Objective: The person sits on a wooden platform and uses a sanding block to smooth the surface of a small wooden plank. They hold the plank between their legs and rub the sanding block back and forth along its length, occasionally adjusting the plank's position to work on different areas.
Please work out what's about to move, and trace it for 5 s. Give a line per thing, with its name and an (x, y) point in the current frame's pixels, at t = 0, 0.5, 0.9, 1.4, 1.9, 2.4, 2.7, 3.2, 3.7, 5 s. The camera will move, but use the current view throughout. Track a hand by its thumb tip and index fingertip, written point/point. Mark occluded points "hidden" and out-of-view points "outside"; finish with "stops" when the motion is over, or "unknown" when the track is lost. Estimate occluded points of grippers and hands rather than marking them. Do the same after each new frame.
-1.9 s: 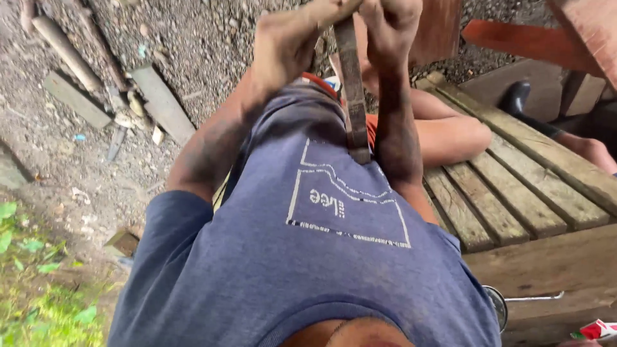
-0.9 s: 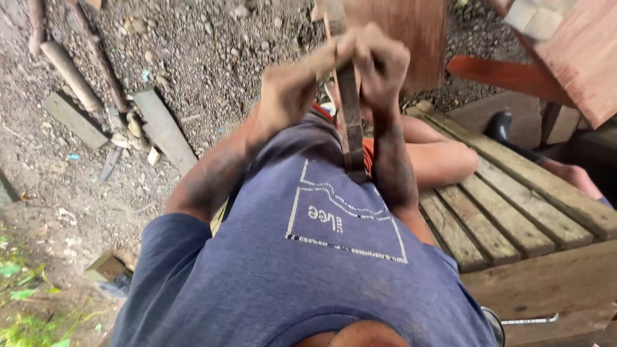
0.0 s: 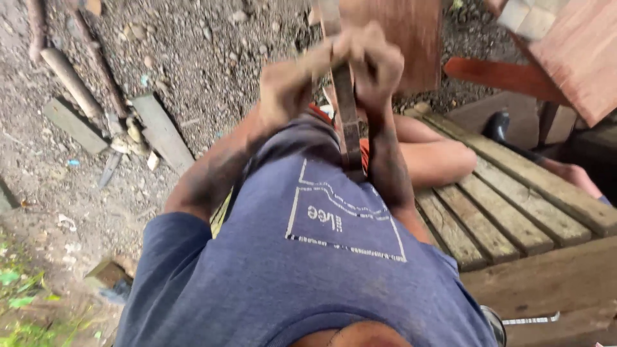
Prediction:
folded brown sandpaper: (326, 56) (330, 60) (343, 47) (335, 83) (332, 57) (338, 48) (343, 36) (338, 50) (336, 31) (340, 40)
narrow dark-edged wooden plank: (342, 82) (343, 85) (347, 81) (343, 69) (343, 72) (344, 70) (344, 76) (344, 75) (342, 74) (345, 78)
left hand: (326, 66)/(335, 50) (330, 80)/(337, 68) (332, 68)/(342, 57) (324, 89)/(340, 73) (337, 75)/(344, 54) (331, 65)/(347, 56) (332, 52)/(341, 36) (329, 58)/(344, 48) (316, 54)/(329, 51) (329, 50)/(347, 35)
right hand: (351, 47)/(338, 60) (356, 56)/(344, 64) (360, 43)/(344, 67) (361, 72)/(350, 78) (361, 42)/(347, 55) (351, 40)/(349, 63) (361, 32)/(347, 29) (360, 40)/(351, 53) (358, 33)/(354, 53) (359, 35)/(355, 47)

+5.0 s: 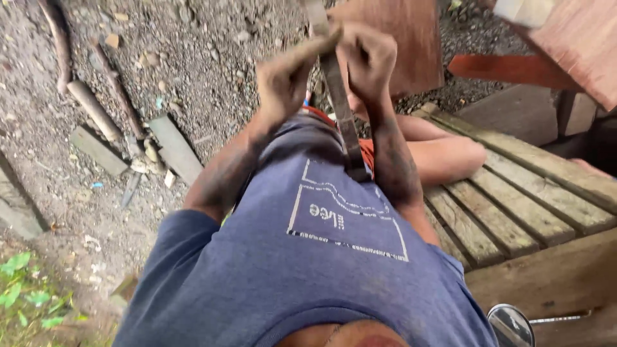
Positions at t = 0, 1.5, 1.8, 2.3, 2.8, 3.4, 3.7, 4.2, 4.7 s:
folded brown sandpaper: (324, 41) (325, 41) (329, 37) (323, 52) (323, 80) (320, 79) (322, 74) (325, 35) (325, 70)
narrow dark-edged wooden plank: (333, 77) (330, 75) (332, 72) (332, 79) (325, 57) (325, 62) (332, 84) (332, 65) (337, 86)
left hand: (315, 51)/(329, 35) (313, 53)/(332, 42) (314, 50)/(323, 53) (318, 53)/(325, 52) (308, 82)/(328, 68) (304, 75)/(322, 79) (316, 71)/(329, 64) (315, 56)/(324, 56) (316, 70)/(328, 75)
right hand: (342, 35)/(341, 47) (349, 40)/(341, 44) (337, 43)/(338, 39) (335, 51)/(335, 47) (338, 64)/(323, 73) (340, 60)/(347, 53) (347, 57)/(339, 59) (348, 35)/(346, 44) (344, 49)/(337, 58)

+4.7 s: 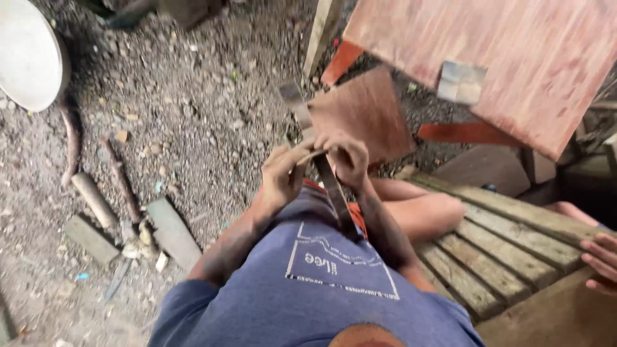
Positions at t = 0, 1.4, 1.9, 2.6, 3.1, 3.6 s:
folded brown sandpaper: (310, 154) (304, 143) (319, 164) (322, 158) (325, 172) (314, 134)
left hand: (303, 155)/(313, 158) (303, 157)/(306, 150) (312, 179)/(313, 166) (327, 192)/(329, 156) (326, 198)/(331, 163) (309, 153)/(315, 149)
right hand: (324, 139)/(318, 145) (307, 137)/(308, 142) (333, 156)/(327, 160) (336, 151)/(341, 160) (343, 176)/(338, 161) (330, 140)/(330, 145)

